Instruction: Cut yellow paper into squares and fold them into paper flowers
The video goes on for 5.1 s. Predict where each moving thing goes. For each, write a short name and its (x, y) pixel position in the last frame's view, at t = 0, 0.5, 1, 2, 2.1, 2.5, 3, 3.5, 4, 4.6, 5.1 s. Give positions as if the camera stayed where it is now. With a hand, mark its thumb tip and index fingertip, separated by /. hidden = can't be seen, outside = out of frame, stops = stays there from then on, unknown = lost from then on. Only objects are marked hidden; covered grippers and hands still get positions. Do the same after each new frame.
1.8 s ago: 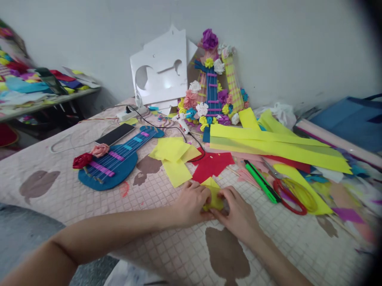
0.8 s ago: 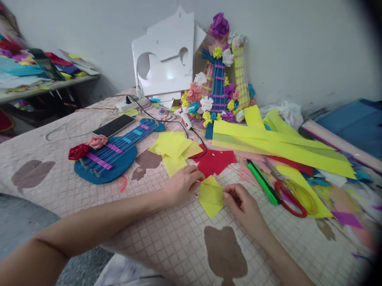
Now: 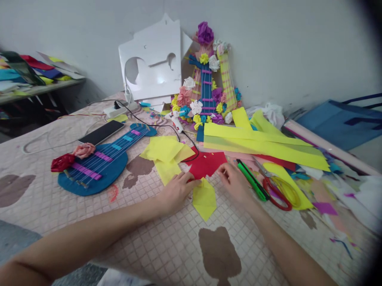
folded yellow paper piece: (204, 199) (204, 199) (205, 200) (206, 204) (206, 204) (208, 203) (210, 205) (210, 204) (209, 202) (212, 188) (210, 202)
left hand: (189, 190)/(202, 185) (190, 187)/(201, 186) (198, 190)/(200, 177) (203, 199)/(198, 199) (203, 196)/(197, 200) (199, 204)/(197, 195) (197, 209)/(199, 194) (198, 202)/(198, 192) (199, 200)/(197, 190) (199, 192)/(195, 183) (199, 200)/(198, 192)
right hand: (220, 172)/(219, 174) (215, 170)/(213, 172) (208, 182)/(211, 183) (217, 191)/(218, 195) (216, 193)/(217, 197) (218, 193)/(219, 198) (217, 203)/(219, 194) (225, 208)/(224, 194) (228, 215)/(227, 210) (236, 207)/(235, 200) (227, 214)/(222, 213)

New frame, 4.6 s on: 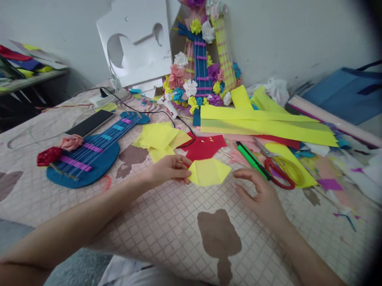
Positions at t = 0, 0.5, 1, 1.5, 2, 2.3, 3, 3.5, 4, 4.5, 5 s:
folded yellow paper piece: (209, 172) (207, 186) (204, 190) (204, 187) stops
left hand: (194, 176)/(191, 168) (196, 184)/(195, 177) (191, 199)/(193, 196) (191, 193)/(192, 195) (192, 193)/(192, 195) (192, 192)/(191, 194) (190, 191)/(190, 192) (190, 191)/(190, 192) (190, 190)/(190, 193) (196, 192)/(196, 191) (192, 192)/(192, 189)
right hand: (235, 189)/(234, 182) (226, 197)/(221, 196) (222, 197)/(218, 197) (221, 198)/(218, 199) (219, 195)/(220, 199) (218, 194)/(220, 199) (218, 193)/(221, 199) (218, 193)/(220, 198) (217, 194)/(220, 198) (214, 193)/(215, 195) (218, 193)/(218, 192)

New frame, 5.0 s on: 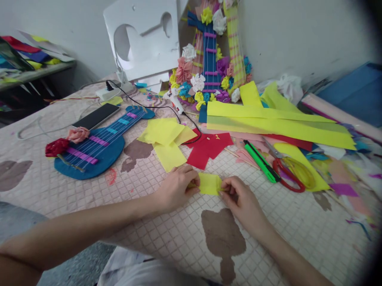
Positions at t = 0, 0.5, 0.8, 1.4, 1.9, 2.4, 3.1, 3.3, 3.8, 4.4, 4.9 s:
folded yellow paper piece: (209, 184) (210, 184) (207, 185) (212, 169) (217, 186) (215, 186) (214, 185) (209, 186) (208, 186) (210, 188) (209, 185)
left hand: (196, 189)/(196, 187) (205, 187)/(199, 175) (202, 176)/(202, 168) (213, 165)/(208, 165) (219, 172)/(209, 171) (212, 172)/(206, 172) (207, 171)/(203, 171) (197, 162)/(194, 162) (193, 188)/(196, 190) (197, 186)/(197, 189) (197, 185)/(196, 187)
right hand: (223, 192)/(223, 191) (224, 188)/(226, 183) (225, 184)/(225, 183) (233, 167)/(229, 161) (220, 177)/(218, 178) (225, 185)/(224, 183) (226, 183)/(224, 181) (233, 178)/(231, 174) (225, 201)/(215, 200) (225, 198)/(222, 196) (224, 196)/(221, 197)

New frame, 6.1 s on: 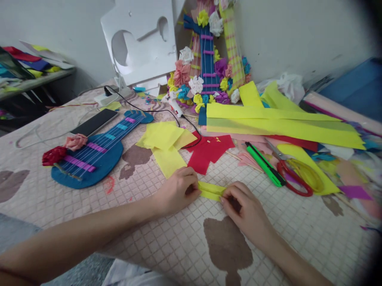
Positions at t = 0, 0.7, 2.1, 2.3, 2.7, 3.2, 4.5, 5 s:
left hand: (198, 190)/(196, 193) (197, 189)/(196, 193) (201, 191)/(201, 191) (199, 191)/(200, 192) (195, 189)/(204, 188) (201, 201)/(203, 190) (194, 182)/(198, 180) (193, 182)/(196, 183)
right hand: (225, 198)/(227, 204) (225, 197)/(227, 203) (220, 196)/(224, 199) (224, 197)/(225, 199) (227, 198)/(221, 192) (225, 199)/(219, 197) (228, 187)/(226, 190) (229, 188)/(227, 186)

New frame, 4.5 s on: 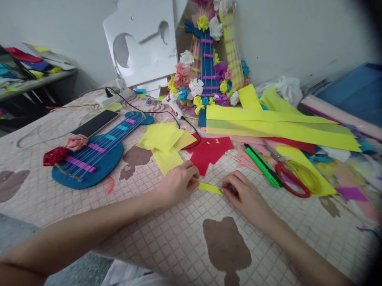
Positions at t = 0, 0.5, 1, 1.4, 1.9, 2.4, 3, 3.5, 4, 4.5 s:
folded yellow paper piece: (210, 188) (211, 188) (210, 186) (215, 189) (216, 191) (217, 189) (213, 181) (212, 182) (220, 188) (216, 184)
left hand: (194, 183)/(198, 181) (193, 183)/(195, 184) (193, 183)/(195, 184) (211, 190)/(211, 189) (210, 190)/(209, 193) (208, 188)/(206, 190) (202, 181)/(204, 177) (207, 187)/(206, 179) (219, 193)/(217, 188) (206, 185)/(206, 179)
right hand: (227, 188)/(225, 191) (228, 189)/(226, 187) (224, 190)/(224, 192) (223, 192)/(223, 195) (223, 193)/(223, 199) (221, 196)/(221, 196) (229, 184)/(229, 190) (227, 184)/(228, 190) (219, 191)/(219, 187) (226, 186)/(223, 191)

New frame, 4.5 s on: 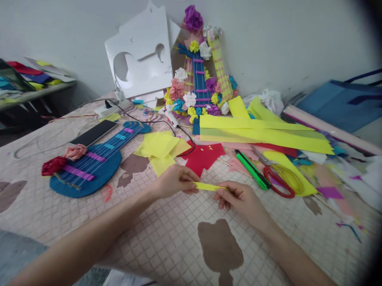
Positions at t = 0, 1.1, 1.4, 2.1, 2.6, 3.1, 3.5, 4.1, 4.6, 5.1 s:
folded yellow paper piece: (208, 188) (247, 161) (249, 161) (249, 166) (240, 166) stops
green utility knife: (252, 170) (252, 165) (282, 162) (253, 169) (250, 174) stops
flat yellow paper rectangle: (162, 165) (162, 165) (162, 165) (162, 165) (164, 166) (162, 166) (164, 166) (167, 168) (184, 193) (184, 194)
red paper rectangle: (196, 161) (196, 161) (196, 161) (196, 161) (196, 161) (196, 161) (191, 165) (193, 164) (220, 145) (208, 155)
left hand: (199, 189)/(199, 183) (231, 161)/(231, 160) (235, 161)/(236, 161) (227, 181)/(229, 177) (167, 180)/(167, 179) (168, 187)/(171, 181) (170, 186)/(173, 182) (171, 185)/(170, 189) (182, 212)/(177, 216) (182, 215)/(178, 219)
right hand: (218, 189)/(215, 194) (255, 175)/(255, 169) (280, 168)/(280, 169) (253, 177)/(253, 173) (202, 185)/(196, 179) (183, 176)/(177, 176) (196, 182)/(189, 180) (197, 178)/(194, 178) (234, 144)/(235, 146) (206, 168)/(205, 167)

